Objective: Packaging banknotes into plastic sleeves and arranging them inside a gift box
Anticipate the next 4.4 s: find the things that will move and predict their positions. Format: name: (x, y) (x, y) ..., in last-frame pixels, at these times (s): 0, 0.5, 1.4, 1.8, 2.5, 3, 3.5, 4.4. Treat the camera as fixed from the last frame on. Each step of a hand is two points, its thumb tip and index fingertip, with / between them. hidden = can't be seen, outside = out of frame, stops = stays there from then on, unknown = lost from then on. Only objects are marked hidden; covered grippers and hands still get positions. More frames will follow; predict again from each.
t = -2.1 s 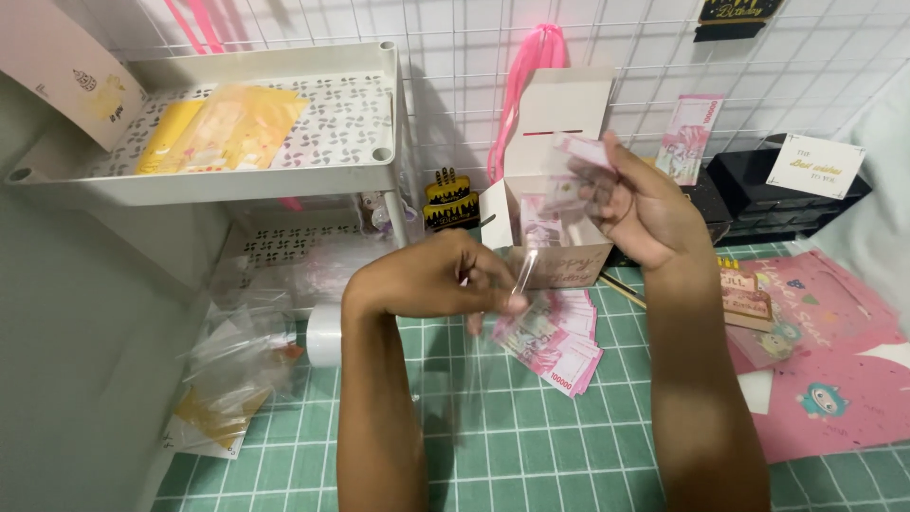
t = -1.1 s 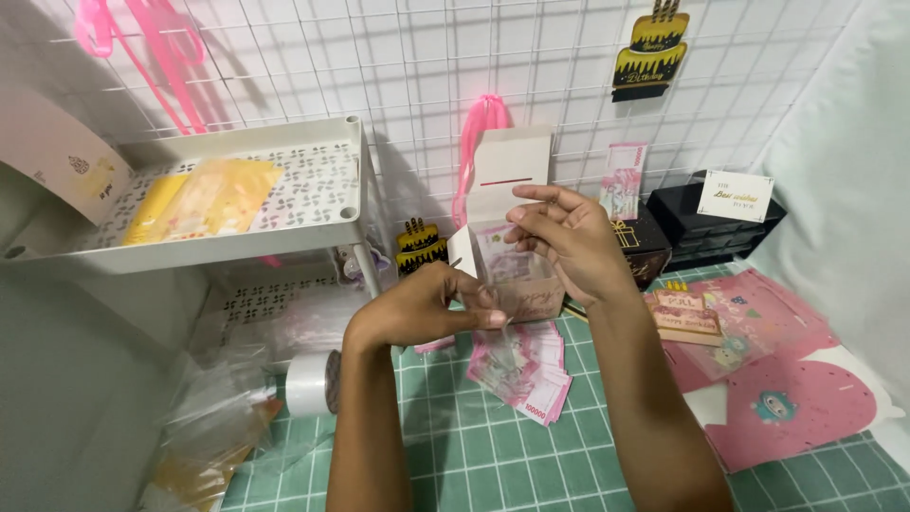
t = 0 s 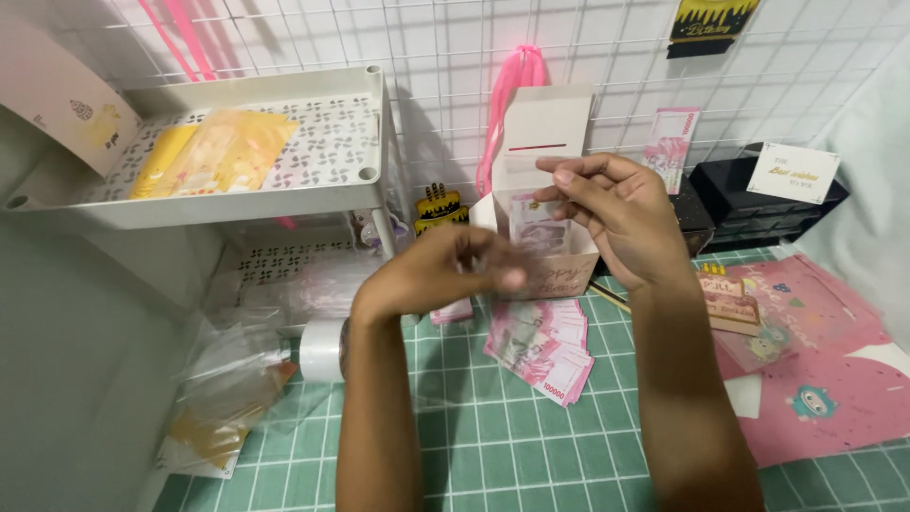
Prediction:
clear plastic sleeve strip: (533, 235) (527, 236) (522, 240) (542, 243) (523, 259) (513, 245) stops
stack of pink banknotes: (540, 348) (540, 348) (540, 348) (540, 348) (540, 348) (533, 354) (534, 353) (522, 353)
left hand: (514, 289)/(517, 269) (535, 187)/(530, 161) (530, 186)/(533, 151) (543, 240)/(547, 195) (506, 242)/(499, 141) (525, 250)/(494, 127) (520, 245)/(493, 130) (527, 243)/(501, 131)
right hand: (558, 177)/(558, 171) (534, 224)/(533, 200) (538, 258)/(533, 254) (562, 187)/(563, 207) (569, 279)/(586, 294) (533, 386)/(538, 330) (532, 383)/(525, 322) (532, 351)/(539, 325)

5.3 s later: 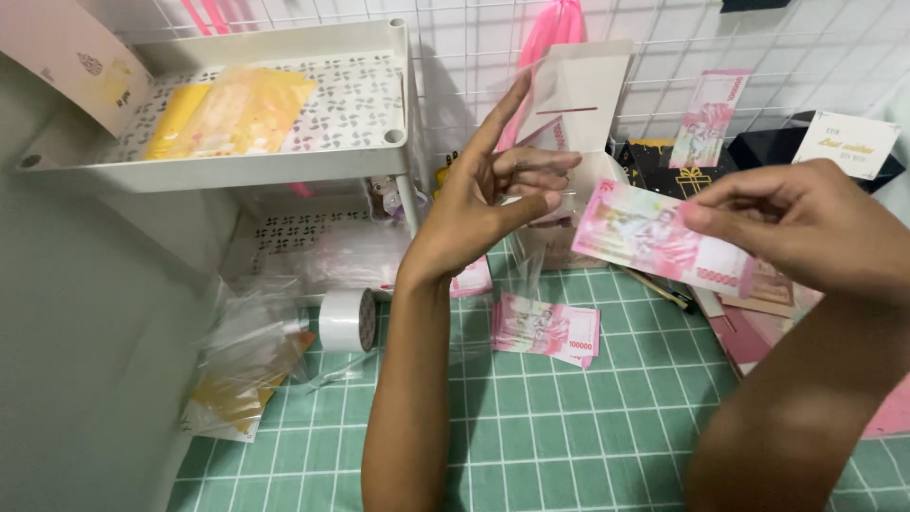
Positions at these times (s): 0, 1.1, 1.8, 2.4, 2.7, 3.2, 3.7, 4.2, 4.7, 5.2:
clear plastic sleeve strip: (540, 210) (532, 157) (520, 132) (509, 118) (514, 117) (527, 120) (560, 225) (590, 247) stops
single pink banknote: (663, 239) (607, 217) (589, 200) (573, 190) (575, 189) (577, 177) (614, 202) (604, 181) (604, 175) (601, 162)
left hand: (558, 200)/(524, 80) (553, 203)/(501, 61) (558, 188)/(494, 60) (548, 179)/(477, 56) (552, 180)/(481, 55) (559, 187)/(497, 72) (583, 216)/(542, 108) (598, 211)/(608, 167) (603, 200)/(611, 161) (606, 209)/(608, 172)
right hand: (689, 220)/(679, 227) (618, 197)/(613, 210) (595, 204)/(592, 203) (576, 188)/(580, 211) (580, 186)/(580, 208) (587, 172)/(595, 187) (613, 328)/(614, 215) (650, 195)/(625, 193) (641, 191)/(616, 187) (609, 203)/(613, 185)

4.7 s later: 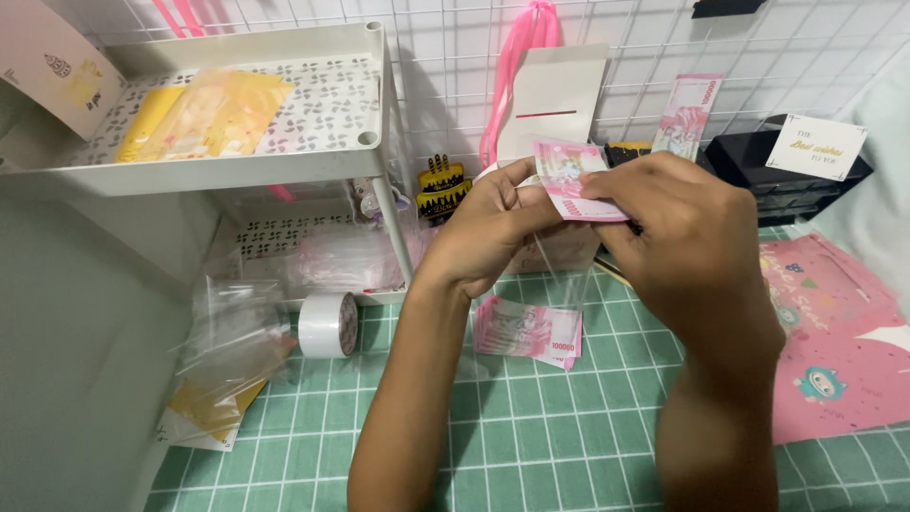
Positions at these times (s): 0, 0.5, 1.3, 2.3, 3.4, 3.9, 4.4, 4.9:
single pink banknote: (577, 181) (574, 168) (574, 151) (574, 161) (572, 150) (559, 156) (556, 164) (564, 168)
left hand: (577, 205)/(585, 167) (580, 214)/(582, 177) (578, 214)/(581, 157) (574, 219)/(547, 151) (548, 180)/(550, 175) (557, 188)/(569, 157) (561, 205)/(560, 189) (568, 212)/(577, 167)
right hand: (612, 196)/(588, 193) (581, 208)/(585, 191) (589, 200)/(578, 196) (586, 206)/(588, 194) (586, 191)/(589, 186) (556, 216)/(551, 201) (570, 193)/(566, 203) (579, 200)/(579, 204)

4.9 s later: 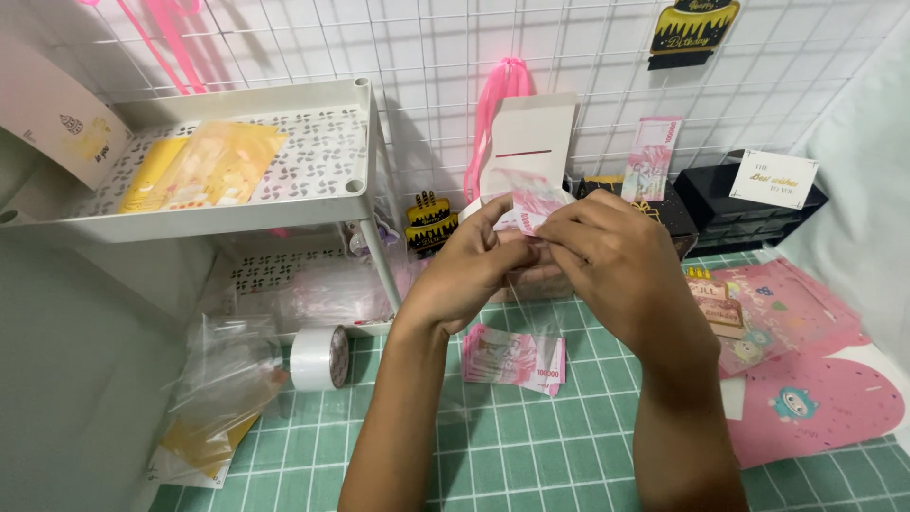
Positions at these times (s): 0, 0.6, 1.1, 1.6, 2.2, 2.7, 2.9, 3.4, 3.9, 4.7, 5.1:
clear plastic sleeve strip: (529, 282) (535, 282) (536, 279) (531, 285) (535, 277) (535, 274) (531, 262) (545, 257) (564, 261) (578, 262) (557, 265)
single pink banknote: (530, 209) (541, 213) (541, 211) (535, 211) (535, 208) (541, 208) (547, 214) (566, 227) (599, 232) (602, 239) (567, 234)
left hand: (536, 248)/(543, 207) (525, 253)/(521, 195) (533, 253)/(526, 199) (534, 255)/(540, 198) (527, 252)/(522, 194) (536, 222)/(555, 206) (510, 214)/(540, 230) (542, 242)/(537, 205) (541, 274)/(519, 281) (569, 261)/(564, 256) (550, 219)/(510, 233)
right hand: (543, 238)/(544, 242) (551, 241)/(547, 232) (551, 233)/(556, 233) (536, 238)/(537, 241) (548, 227)/(538, 222) (551, 225)/(547, 225) (561, 221)/(563, 218) (603, 224)/(596, 222) (642, 214)/(649, 211) (655, 228)/(640, 223) (595, 264)/(590, 240)

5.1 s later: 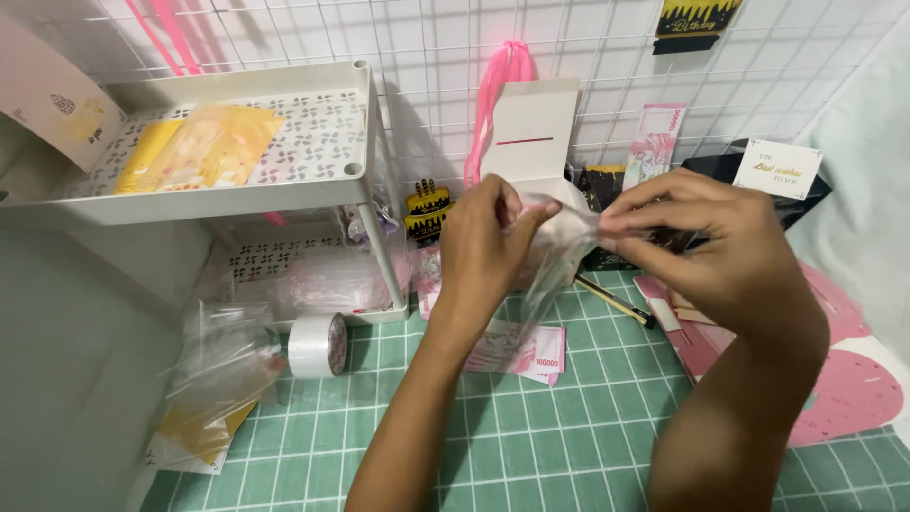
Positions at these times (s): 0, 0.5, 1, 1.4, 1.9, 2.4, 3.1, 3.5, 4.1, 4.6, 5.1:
clear plastic sleeve strip: (562, 253) (525, 286) (512, 302) (512, 271) (525, 273) (529, 276) (530, 281) (530, 281) (524, 279) (522, 275) (533, 271)
single pink banknote: (572, 220) (541, 254) (533, 261) (513, 219) (521, 221) (530, 230) (522, 226) (520, 220) (512, 227) (509, 224) (519, 217)
left hand: (554, 206)/(513, 220) (511, 167)/(572, 243) (556, 199)/(559, 257) (508, 182)/(506, 140) (517, 173)/(518, 128) (536, 185)/(540, 138) (519, 177)/(524, 137) (512, 172)/(515, 137) (515, 178)/(499, 140) (520, 177)/(495, 144) (544, 186)/(517, 158)
right hand: (600, 251)/(596, 226) (550, 280)/(547, 283) (532, 293)/(538, 296) (550, 281)/(546, 286) (544, 301)/(536, 245) (541, 295)/(530, 270) (539, 299)/(528, 282) (543, 289)/(534, 287) (547, 292)/(539, 280) (548, 284)/(538, 278) (553, 277)/(550, 266)

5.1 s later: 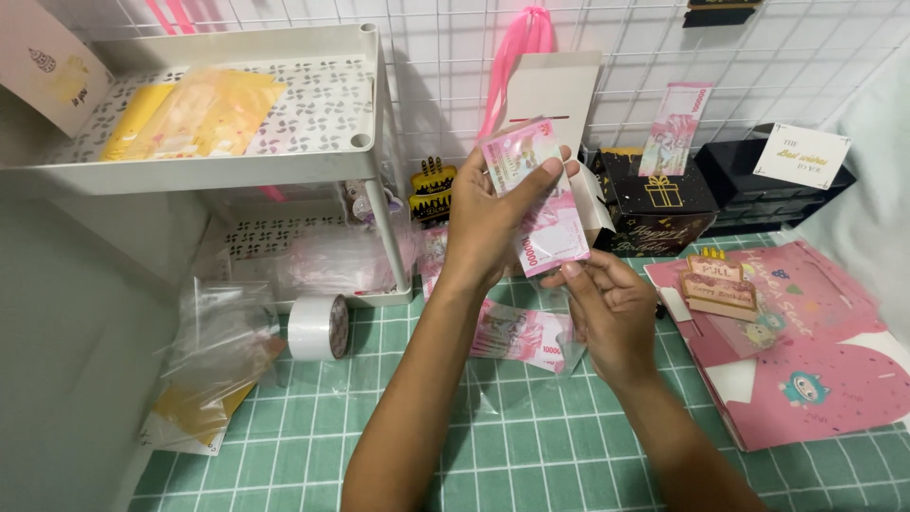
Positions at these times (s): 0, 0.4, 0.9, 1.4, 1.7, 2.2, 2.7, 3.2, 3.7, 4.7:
clear plastic sleeve strip: (549, 256) (545, 256) (537, 231) (519, 187) (528, 182) (526, 176) (528, 173) (536, 168) (541, 170) (537, 221)
single pink banknote: (536, 198) (534, 189) (544, 194) (550, 150) (569, 127) (592, 118) (596, 129) (621, 111) (640, 115) (542, 206)
left hand: (568, 164)/(537, 133) (541, 165)/(533, 156) (487, 137)/(556, 200) (513, 235)/(515, 210) (507, 260)/(508, 226) (517, 219)/(528, 194) (506, 250)/(474, 228) (488, 267)/(437, 246) (388, 265)/(416, 247) (558, 253)/(565, 234)
right hand: (569, 263)/(565, 251) (577, 301)/(533, 286) (543, 225)/(528, 221) (556, 129)/(564, 81) (551, 145)/(569, 80) (546, 159)/(584, 66) (567, 143)/(601, 66) (593, 125)/(632, 57) (609, 117)/(652, 76) (555, 170)/(543, 142)

